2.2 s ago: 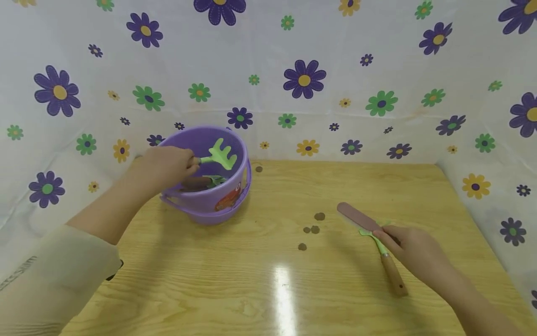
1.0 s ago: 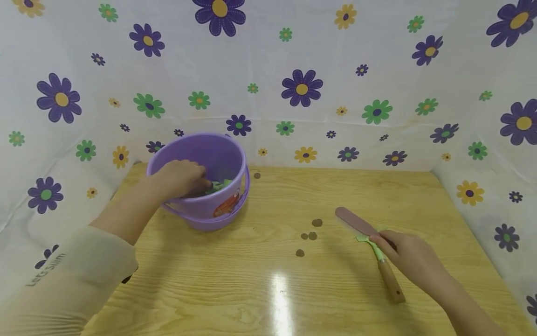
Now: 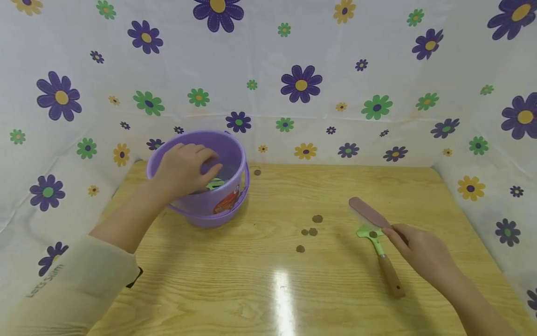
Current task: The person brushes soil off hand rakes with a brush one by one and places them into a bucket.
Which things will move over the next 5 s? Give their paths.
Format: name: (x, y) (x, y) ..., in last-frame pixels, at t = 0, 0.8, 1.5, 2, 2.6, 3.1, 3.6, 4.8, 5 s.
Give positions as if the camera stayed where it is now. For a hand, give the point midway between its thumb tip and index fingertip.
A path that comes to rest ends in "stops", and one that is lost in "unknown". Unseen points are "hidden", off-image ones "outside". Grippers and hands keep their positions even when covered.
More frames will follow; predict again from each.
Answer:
green hand rake with wooden handle: (383, 257) (383, 257) (383, 257) (383, 257) (383, 257) (383, 257) (384, 254) (368, 252) (364, 251)
mauve cleaning brush: (382, 222) (398, 219) (409, 215) (419, 214) (427, 218) (429, 221) (426, 222) (416, 221) (412, 222)
left hand: (214, 163) (260, 191) (292, 215) (316, 228) (340, 239) (362, 254) (371, 263) (349, 266) (347, 261)
right hand: (369, 227) (385, 224) (394, 221) (403, 221) (412, 223) (414, 225) (410, 226) (404, 227) (400, 227)

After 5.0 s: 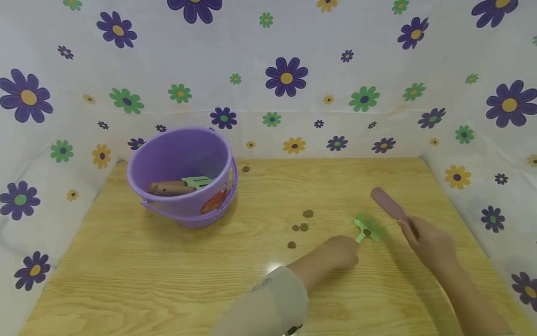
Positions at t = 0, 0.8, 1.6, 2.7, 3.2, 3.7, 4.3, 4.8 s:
green hand rake with wooden handle: (353, 245) (350, 234) (333, 222) (292, 218) (288, 219) (280, 222) (276, 225) (271, 221)
mauve cleaning brush: (400, 215) (398, 213) (385, 207) (327, 216) (315, 224) (317, 221) (316, 228) (331, 230)
left hand: (338, 255) (330, 237) (317, 226) (279, 221) (273, 224) (267, 225) (262, 227) (257, 220)
right hand: (388, 220) (384, 217) (372, 215) (319, 222) (309, 234) (310, 230) (313, 235) (326, 236)

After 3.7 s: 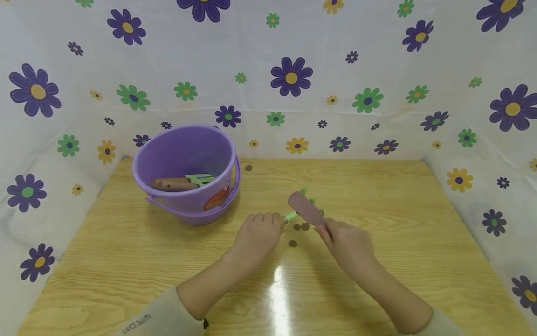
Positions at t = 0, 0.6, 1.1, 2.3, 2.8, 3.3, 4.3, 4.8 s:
green hand rake with wooden handle: (283, 220) (279, 222) (273, 218) (282, 222) (284, 225) (283, 228) (279, 228) (279, 233)
mauve cleaning brush: (319, 220) (318, 226) (333, 229) (309, 225) (310, 227) (318, 227) (314, 228) (317, 219)
left hand: (270, 222) (265, 224) (260, 218) (268, 225) (270, 229) (269, 231) (266, 232) (264, 235)
right hand: (312, 229) (315, 233) (328, 235) (299, 232) (301, 233) (309, 236) (308, 229) (310, 223)

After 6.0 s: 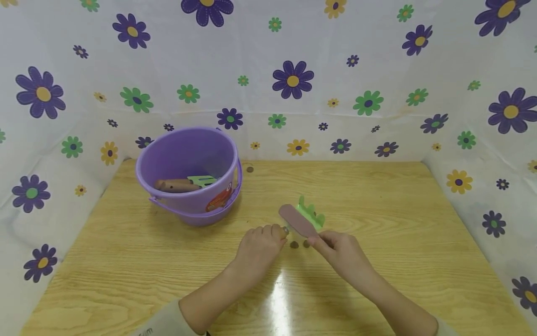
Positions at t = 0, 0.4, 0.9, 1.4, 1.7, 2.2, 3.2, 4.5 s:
mauve cleaning brush: (310, 232) (315, 229) (318, 229) (316, 227) (317, 228) (322, 217) (310, 228) (319, 225)
right hand: (297, 236) (304, 234) (311, 237) (310, 229) (311, 228) (314, 220) (298, 233) (311, 230)

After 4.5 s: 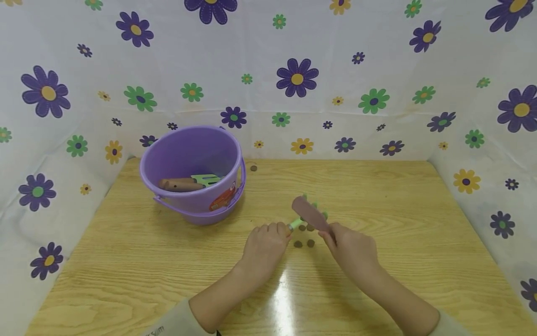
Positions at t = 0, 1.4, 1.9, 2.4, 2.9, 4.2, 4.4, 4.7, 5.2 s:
green hand rake with wooden handle: (289, 228) (291, 239) (290, 237) (291, 238) (291, 239) (288, 236) stops
mauve cleaning brush: (323, 225) (327, 220) (328, 222) (318, 233) (314, 238) (330, 213) (330, 213) (330, 216) (332, 218)
left hand: (276, 231) (281, 244) (283, 236) (280, 235) (281, 238) (277, 235) stops
right hand: (315, 230) (320, 229) (319, 233) (310, 240) (307, 245) (324, 223) stops

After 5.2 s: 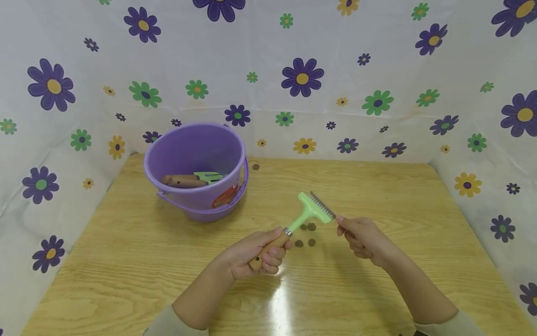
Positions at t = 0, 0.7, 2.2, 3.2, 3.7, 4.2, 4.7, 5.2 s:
mauve cleaning brush: (335, 217) (330, 218) (320, 231) (330, 222) (336, 218) (335, 217) (334, 221) (335, 223)
right hand: (326, 223) (319, 227) (313, 239) (322, 231) (325, 227) (329, 227) (327, 229) (328, 231)

